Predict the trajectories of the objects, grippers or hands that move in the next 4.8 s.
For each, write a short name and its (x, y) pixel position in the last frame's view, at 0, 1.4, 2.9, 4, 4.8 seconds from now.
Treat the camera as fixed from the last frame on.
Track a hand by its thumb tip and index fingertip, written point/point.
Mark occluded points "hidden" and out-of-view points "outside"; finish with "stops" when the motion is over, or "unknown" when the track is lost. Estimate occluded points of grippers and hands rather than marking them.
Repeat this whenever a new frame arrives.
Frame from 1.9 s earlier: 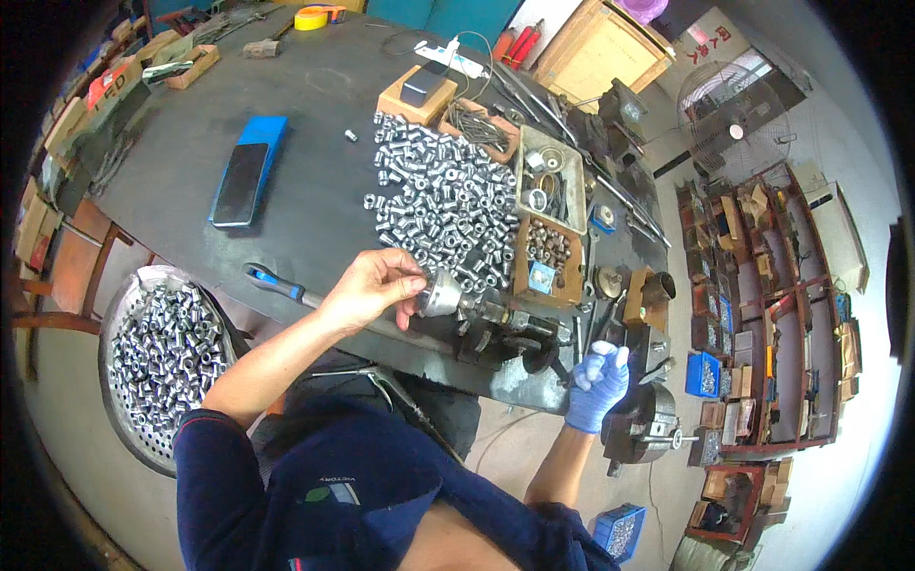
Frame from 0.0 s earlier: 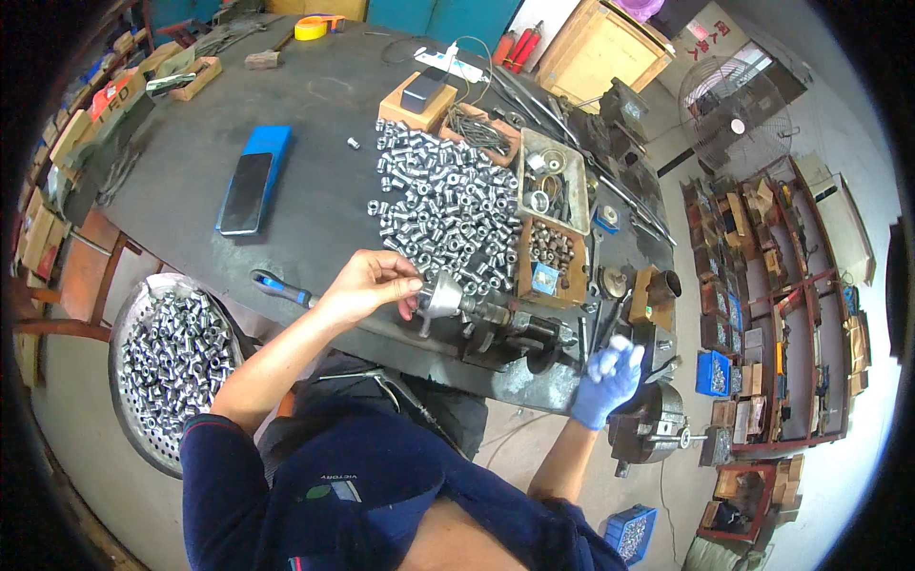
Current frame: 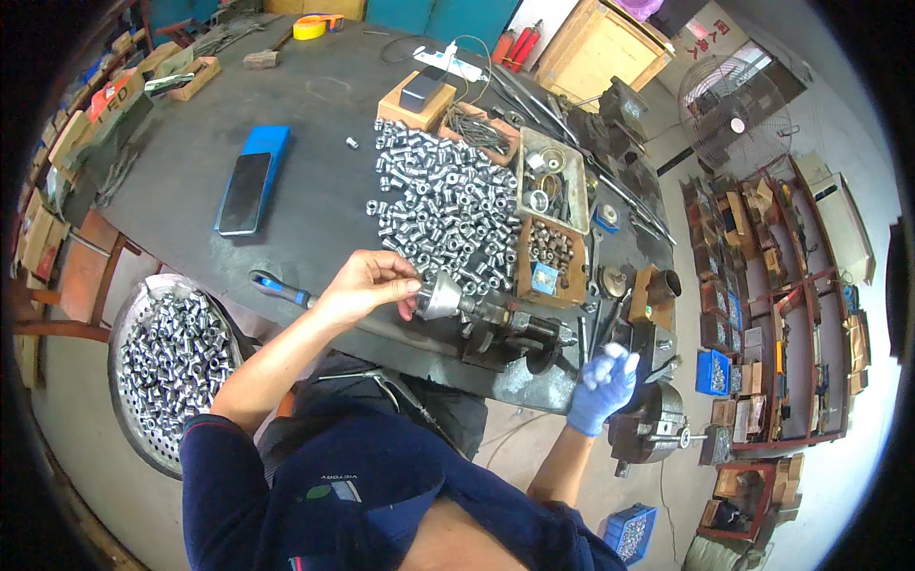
tapping machine crank handle: (582, 363) (566, 346) (571, 354) (578, 326) (582, 323)
small metal fitting: hidden (388, 271) (425, 291) stops
left hand: (417, 284)/(419, 284) (392, 279)/(388, 270) (422, 292)/(429, 286) (430, 294)/(438, 280) (432, 281)/(430, 292)
right hand: (638, 361)/(613, 347) (588, 342)/(573, 344) (599, 353)/(577, 352) (617, 289)/(597, 288) (624, 288)/(607, 290)

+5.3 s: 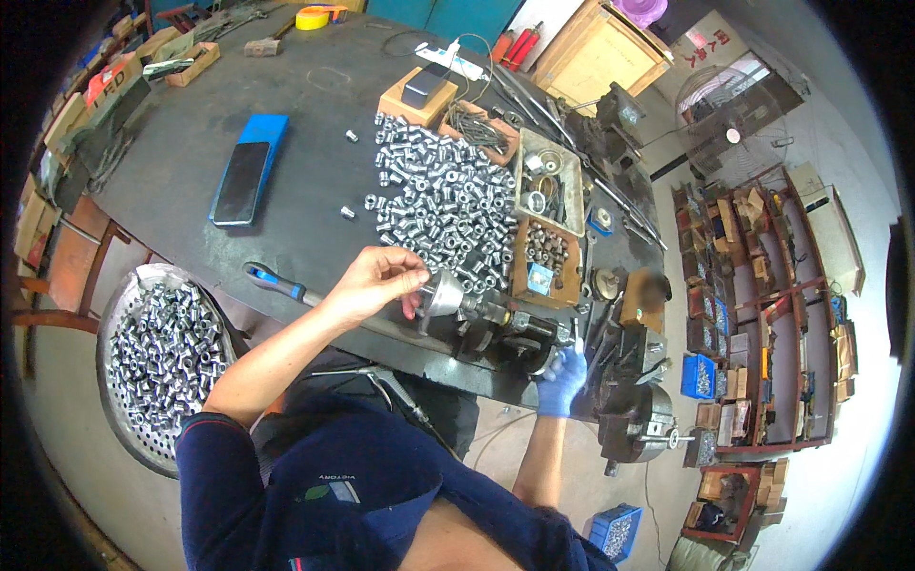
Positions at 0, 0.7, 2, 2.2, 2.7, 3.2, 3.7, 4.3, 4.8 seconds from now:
tapping machine crank handle: (555, 351) (571, 357) (563, 347) (563, 353) (574, 326) (562, 333) (564, 331) (564, 325) (557, 359)
small metal fitting: (347, 213) (347, 213) (417, 285) (418, 287) (425, 288) (422, 284) (427, 283) (430, 276) (394, 299)
left hand: (427, 276)/(428, 281) (187, 314)/(176, 315) (424, 289)/(430, 277) (424, 297)/(435, 279) (430, 283)/(437, 278) (434, 278)/(427, 281) (433, 274)/(428, 275) (432, 268)/(428, 275) (381, 294)/(393, 276)
right hand: (584, 345)/(567, 343) (607, 371)/(588, 366) (581, 343)/(571, 341) (590, 359)/(571, 357) (627, 300)/(609, 297) (582, 305)/(569, 307) (586, 304)/(571, 306) (587, 292)/(573, 299) (566, 399)/(565, 389)

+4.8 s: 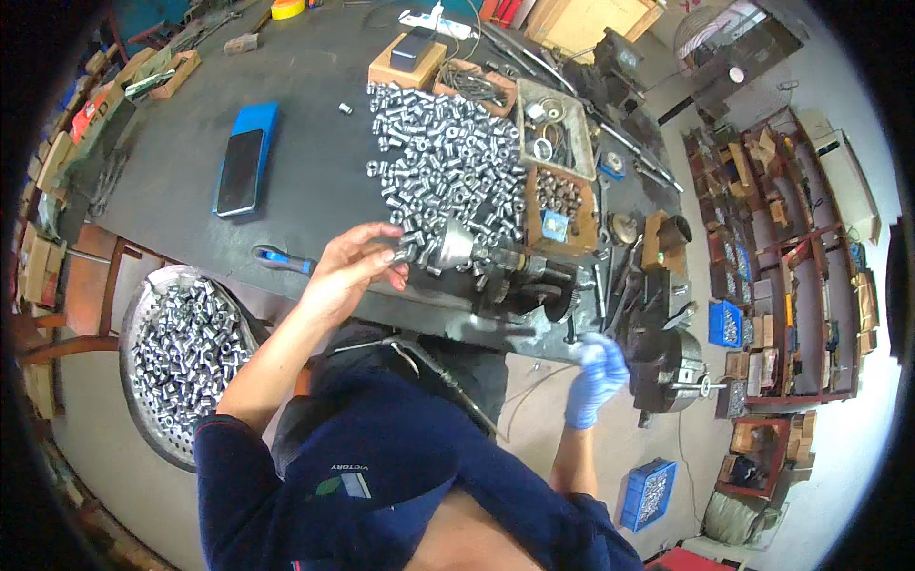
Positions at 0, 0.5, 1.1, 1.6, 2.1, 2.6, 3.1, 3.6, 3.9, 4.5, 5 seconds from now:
metal air blow gun: (403, 348) (398, 343) (452, 350) (440, 354) (435, 356) (391, 351) (386, 359) stops
tapping machine crank handle: (576, 307) (576, 307) (576, 307) (576, 307) (576, 307) (576, 307) (576, 307) (583, 301) (583, 308) (600, 290) (584, 285)
small metal fitting: (399, 254) (336, 297) (336, 323) (343, 342) (346, 337) (375, 273) (438, 238) (435, 235) (434, 234) (438, 229) (444, 237)
left hand: (389, 254)/(400, 235) (332, 309)/(341, 284) (323, 317)/(339, 319) (347, 353)/(341, 334) (338, 327)/(348, 338) (375, 284)/(377, 266) (434, 238)/(443, 231) (435, 247)/(444, 230) (435, 248)/(446, 228) (434, 236)/(441, 223) (437, 247)/(446, 230)
right hand: (593, 347)/(591, 336) (404, 367)/(419, 345) (457, 377)/(446, 390) (430, 381)/(442, 384) (429, 383)/(437, 380) (405, 374)/(409, 354) (524, 365)/(512, 362) (629, 310)/(606, 305) (627, 303)/(603, 302) (661, 241)/(636, 241) (602, 253)/(589, 252)

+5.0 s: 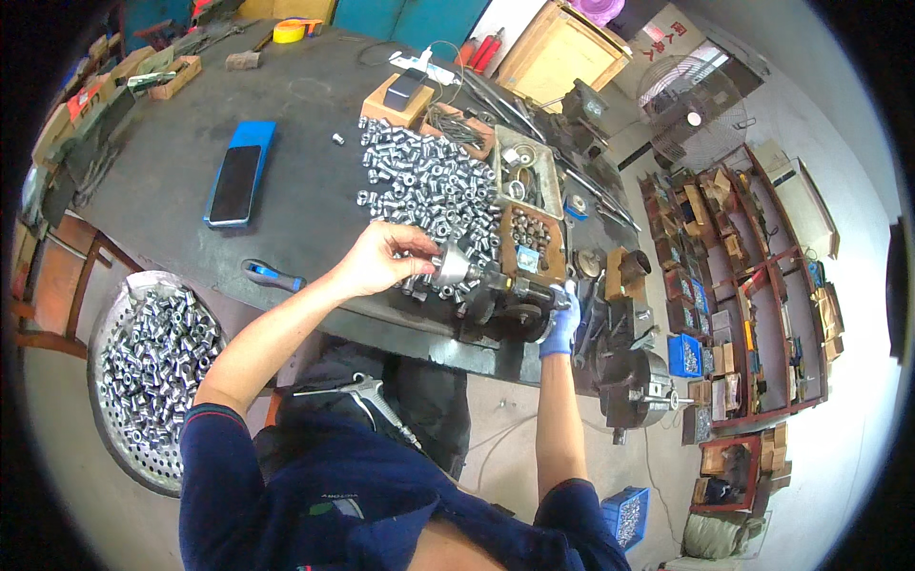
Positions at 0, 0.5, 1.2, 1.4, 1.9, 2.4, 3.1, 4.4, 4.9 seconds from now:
tapping machine crank handle: (556, 308) (554, 317) (572, 311) (555, 314) (576, 309) (555, 317) (555, 321) (565, 293) (561, 317)
small metal fitting: hidden hidden hidden hidden hidden (383, 253) (426, 261) stops
left hand: (427, 271)/(435, 255) (425, 275)/(433, 260) (421, 262)/(424, 257) (421, 261)/(424, 257) (190, 347)/(184, 338) (383, 276)/(382, 265) (424, 268)/(431, 254) (425, 275)/(430, 254) (428, 269)/(432, 257)
right hand: (568, 284)/(556, 283) (573, 319)/(563, 319) (628, 329)/(603, 321) (581, 320)/(564, 316) (634, 315)/(613, 306) (577, 321)/(560, 321) (582, 325)/(564, 326) (599, 265)/(579, 267) (580, 322)/(562, 324)

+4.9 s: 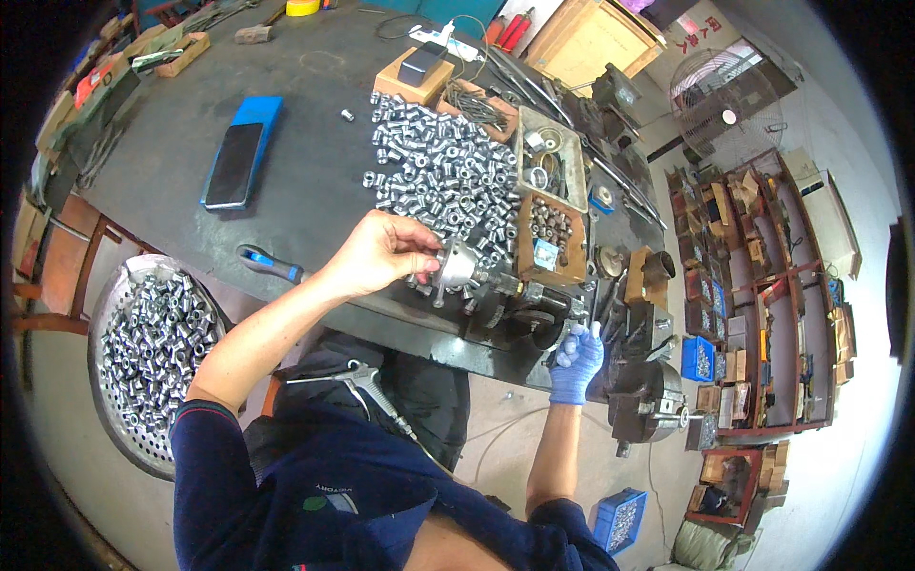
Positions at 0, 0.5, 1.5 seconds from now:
tapping machine crank handle: (578, 327) (594, 299) (588, 341)
left hand: (435, 264)/(441, 250) (437, 251)/(434, 258) (201, 308)/(197, 299)
right hand: (597, 327)/(579, 328) (643, 279)/(626, 277) (637, 353)/(613, 344)

